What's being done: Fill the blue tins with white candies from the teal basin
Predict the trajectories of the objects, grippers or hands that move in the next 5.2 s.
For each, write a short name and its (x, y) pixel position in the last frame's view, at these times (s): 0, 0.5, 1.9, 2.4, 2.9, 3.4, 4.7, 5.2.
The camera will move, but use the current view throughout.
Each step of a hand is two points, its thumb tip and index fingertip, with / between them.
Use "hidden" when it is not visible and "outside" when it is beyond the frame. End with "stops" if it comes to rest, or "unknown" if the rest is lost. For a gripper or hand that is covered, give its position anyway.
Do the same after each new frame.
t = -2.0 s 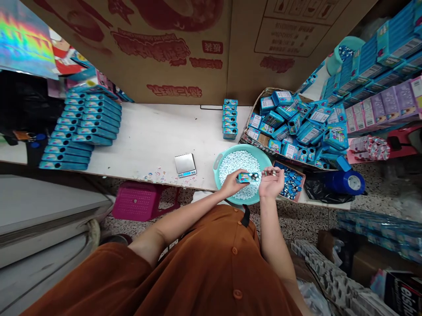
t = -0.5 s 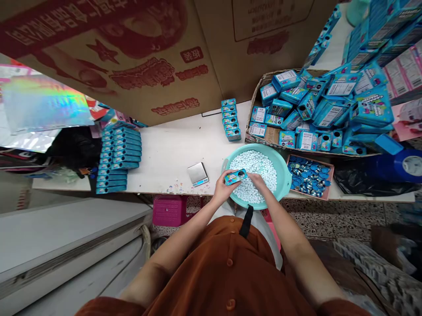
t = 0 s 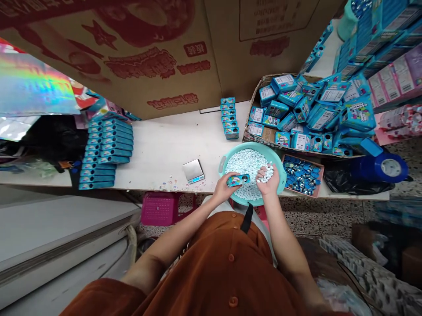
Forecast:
blue candy tin: (239, 180) (250, 181) (256, 177) (254, 174) (255, 178) (252, 180) (228, 142) (232, 130)
left hand: (241, 186)/(240, 176) (249, 188)/(250, 177) (257, 185)/(257, 173) (255, 183)/(255, 172) (255, 183)/(257, 173) (253, 184)/(253, 175) (225, 145)/(227, 137) (243, 132)/(242, 122)
right hand: (273, 164)/(268, 169) (279, 165)/(271, 171) (282, 165)/(270, 170) (284, 163)/(273, 169) (277, 162)/(269, 167) (268, 166)/(261, 169) (262, 182)/(261, 180) (261, 177)/(261, 174)

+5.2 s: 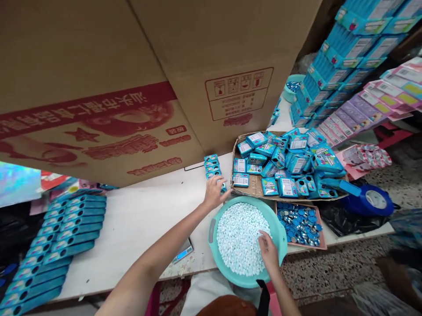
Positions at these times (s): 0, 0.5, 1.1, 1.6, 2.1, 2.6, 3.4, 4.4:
blue candy tin: hidden (278, 156) (251, 198) (214, 243) (216, 245) (236, 253) (241, 252) (244, 254)
handful of white candies: hidden hidden hidden hidden hidden (263, 241) (264, 247) (264, 250)
left hand: (231, 191)/(228, 181) (284, 160)/(270, 155) (253, 200)/(247, 190) (214, 248)/(202, 235) (219, 252)/(210, 240) (234, 262)/(233, 246) (245, 262)/(243, 245) (250, 264)/(246, 246)
right hand: (260, 238)/(259, 232) (259, 230)/(262, 221) (253, 220)/(257, 213) (236, 223)/(235, 223) unknown

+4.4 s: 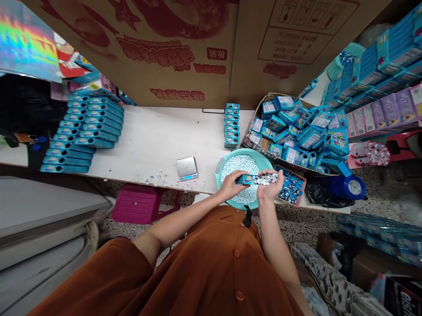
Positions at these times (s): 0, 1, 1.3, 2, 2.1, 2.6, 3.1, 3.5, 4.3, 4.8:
blue candy tin: (247, 179) (251, 180) (250, 179) (238, 177) (230, 174) (222, 175) (235, 177) (243, 185) (249, 182) (249, 180)
handful of white candies: hidden hidden hidden hidden hidden hidden (248, 185) (263, 179) stops
left hand: (251, 186)/(250, 175) (254, 187)/(253, 176) (254, 187)/(251, 175) (241, 181)/(236, 173) (233, 180)/(226, 172) (224, 181)/(218, 172) (234, 183)/(232, 174) (240, 189)/(242, 180) (248, 187)/(250, 177) (250, 185)/(250, 175)
right hand: (282, 171)/(270, 175) (285, 174)/(271, 176) (286, 172)/(269, 175) (273, 172)/(263, 172) (260, 172)/(255, 174) (233, 183)/(237, 179) (250, 174)/(248, 180) (270, 171)/(266, 173) (278, 167)/(269, 173) (279, 168)/(268, 172)

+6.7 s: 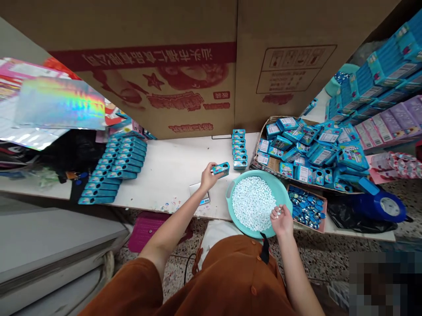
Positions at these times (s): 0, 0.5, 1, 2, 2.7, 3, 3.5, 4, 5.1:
blue candy tin: (220, 169) (238, 170) stops
blue candy tin: hidden hidden (272, 142) (250, 174) (241, 194) (246, 196) (257, 209) (258, 210) (261, 208)
handful of white candies: hidden hidden hidden hidden (261, 205) (271, 209) (285, 205) stops
left hand: (223, 175)/(218, 168) (236, 175)/(233, 166) (273, 145)/(276, 139) (247, 168)/(244, 168) (241, 204)/(241, 196) (242, 197)/(243, 192) (253, 218)/(253, 205) (252, 216)/(260, 204) (258, 217)/(262, 202)
right hand: (283, 204)/(281, 208) (270, 203)/(268, 206) (263, 200)/(265, 197) (247, 202)/(250, 197) (263, 195)/(257, 199) (276, 199)/(271, 201) (294, 196)/(290, 197) (299, 196)/(290, 197) (302, 196)/(293, 200)

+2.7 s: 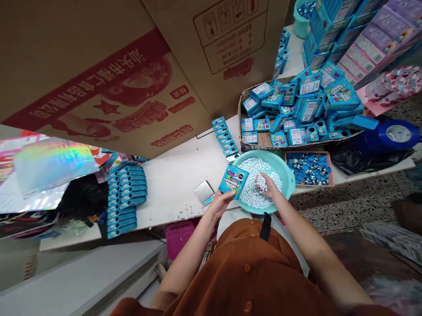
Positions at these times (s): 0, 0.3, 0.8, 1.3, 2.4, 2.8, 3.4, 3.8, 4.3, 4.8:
blue candy tin: (233, 181) (238, 181) (253, 189) (254, 189) (257, 187) (260, 187) stops
handful of white candies: (261, 183) (270, 183) (280, 176) (274, 177) (277, 176) (279, 179) (279, 180) (279, 180) (278, 182) (276, 184)
left hand: (235, 190)/(235, 183) (234, 184)/(236, 178) (252, 198)/(249, 186) (250, 197)/(253, 184) (256, 195)/(256, 181) (259, 196)/(258, 182) stops
right hand: (260, 172)/(257, 178) (271, 173)/(268, 176) (285, 163)/(281, 166) (285, 162)/(278, 167) (288, 161)/(282, 169) (290, 163)/(282, 171) (290, 165)/(280, 171) (290, 166)/(281, 173) (289, 166)/(279, 173) (289, 166)/(277, 175)

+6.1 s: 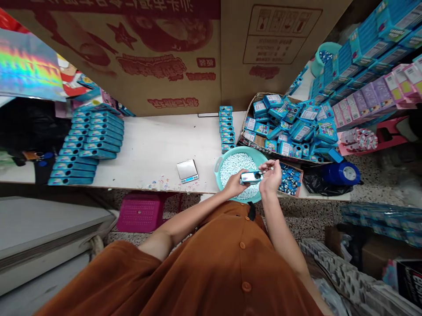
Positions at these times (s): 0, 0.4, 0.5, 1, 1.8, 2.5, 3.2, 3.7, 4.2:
blue candy tin: (251, 177) (249, 180) (247, 181) (237, 176) (221, 181) (235, 182) (241, 182) (243, 181) (247, 182)
left hand: (250, 185)/(251, 175) (247, 188)/(249, 177) (245, 187)/(248, 177) (239, 182)/(237, 172) (224, 186)/(223, 175) (235, 187)/(236, 178) (239, 188)/(243, 178) (243, 187)/(245, 177) (245, 187)/(248, 177)
right hand: (280, 162)/(268, 167) (277, 164)/(271, 168) (279, 165)/(273, 168) (263, 170)/(258, 169) (229, 179)/(231, 175) (266, 168)/(262, 172) (272, 167)/(262, 173) (274, 166)/(262, 173) (277, 166)/(265, 172)

